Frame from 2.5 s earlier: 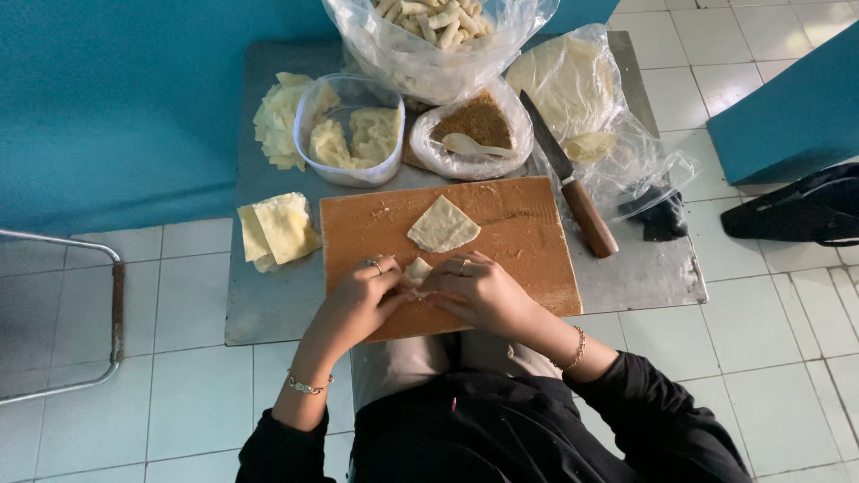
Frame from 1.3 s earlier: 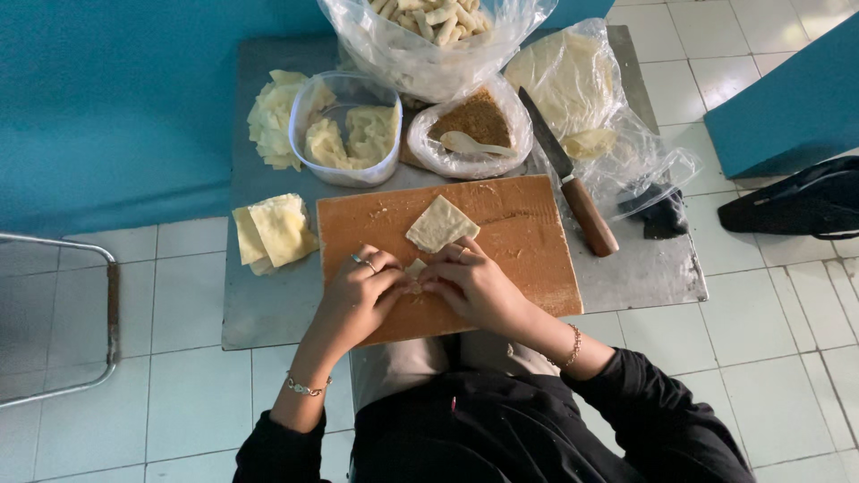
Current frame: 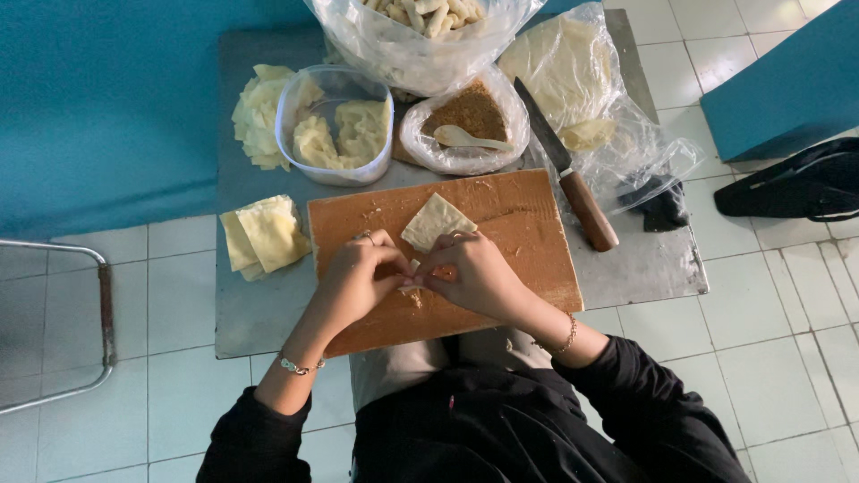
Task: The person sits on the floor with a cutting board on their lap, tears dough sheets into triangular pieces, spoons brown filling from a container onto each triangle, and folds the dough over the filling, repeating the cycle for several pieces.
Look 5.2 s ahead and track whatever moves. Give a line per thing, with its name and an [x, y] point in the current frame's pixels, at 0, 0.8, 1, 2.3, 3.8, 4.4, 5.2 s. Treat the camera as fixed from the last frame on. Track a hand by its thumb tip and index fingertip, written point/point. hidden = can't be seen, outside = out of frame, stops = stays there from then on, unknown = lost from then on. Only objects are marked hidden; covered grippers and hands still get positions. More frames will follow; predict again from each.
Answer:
left hand: [410, 282]/[406, 271] [400, 299]/[399, 268] [401, 296]/[400, 266] [408, 283]/[406, 270] [401, 268]/[400, 261] stops
right hand: [420, 284]/[419, 277] [433, 295]/[429, 265] [426, 297]/[424, 259] [422, 291]/[415, 280] [417, 275]/[416, 264] [420, 280]/[412, 267] [416, 279]/[409, 265]

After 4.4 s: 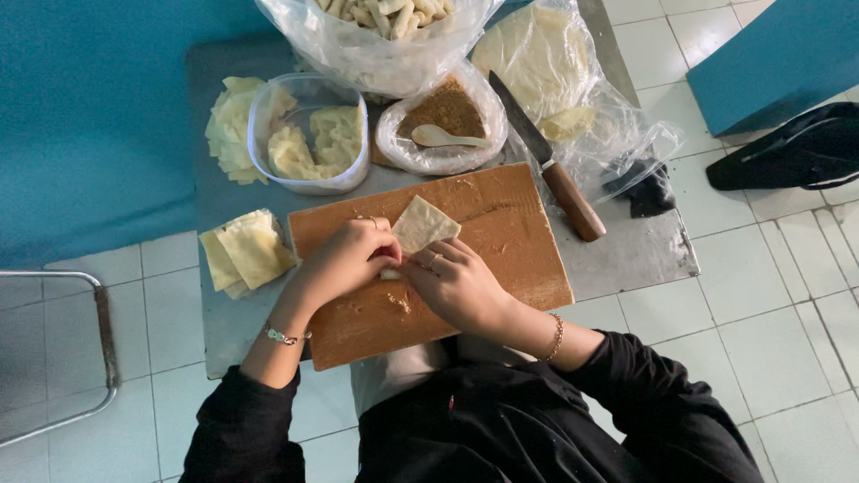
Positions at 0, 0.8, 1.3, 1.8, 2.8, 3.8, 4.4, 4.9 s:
small filled dough wrapper: [392, 271] [395, 267] [393, 259] [395, 253] [325, 211] hidden hidden hidden
left hand: [396, 265]/[396, 259] [397, 271]/[385, 263] [395, 266]/[388, 256] [393, 257]/[389, 244] [311, 221]/[311, 206] [225, 91]/[221, 89] [376, 224]/[373, 213] [397, 217]/[386, 213]
right hand: [411, 282]/[402, 270] [408, 282]/[399, 268] [419, 273]/[401, 258] [415, 258]/[405, 249] [412, 212]/[395, 206] [437, 227]/[440, 215] [423, 206]/[423, 192] [454, 192]/[438, 179]

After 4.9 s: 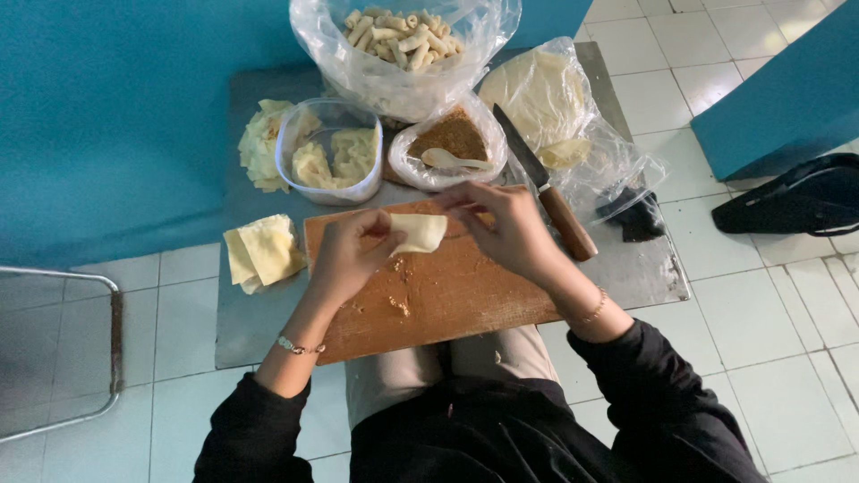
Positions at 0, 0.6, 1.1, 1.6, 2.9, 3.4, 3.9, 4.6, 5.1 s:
triangular dough sheet: [417, 232] [351, 247] [337, 245] [320, 254] [400, 267] [430, 289] [430, 284] [440, 283] [445, 285]
dark wiping cloth: [636, 215] [656, 206] [625, 172] [386, 256] [645, 202] [634, 204] [642, 203] stops
white plastic spoon: [450, 160] [450, 160] [450, 160] [450, 160] [450, 160] [450, 160] [450, 160] [450, 159] [462, 146]
left hand: [405, 233]/[395, 230] [347, 242]/[342, 245] [336, 236]/[330, 245] [316, 246]/[306, 256] [405, 266]/[397, 250] [425, 282]/[437, 267] [412, 294]/[409, 260] [419, 283]/[408, 266] [422, 305]/[412, 297]
right hand: [458, 212]/[445, 198] [674, 207]/[699, 172] [654, 173]/[648, 143] [397, 282]/[371, 254] [656, 207]/[646, 179] [622, 212]/[618, 186] [460, 282]/[444, 254] [481, 166]/[488, 156] [481, 152]/[486, 153]

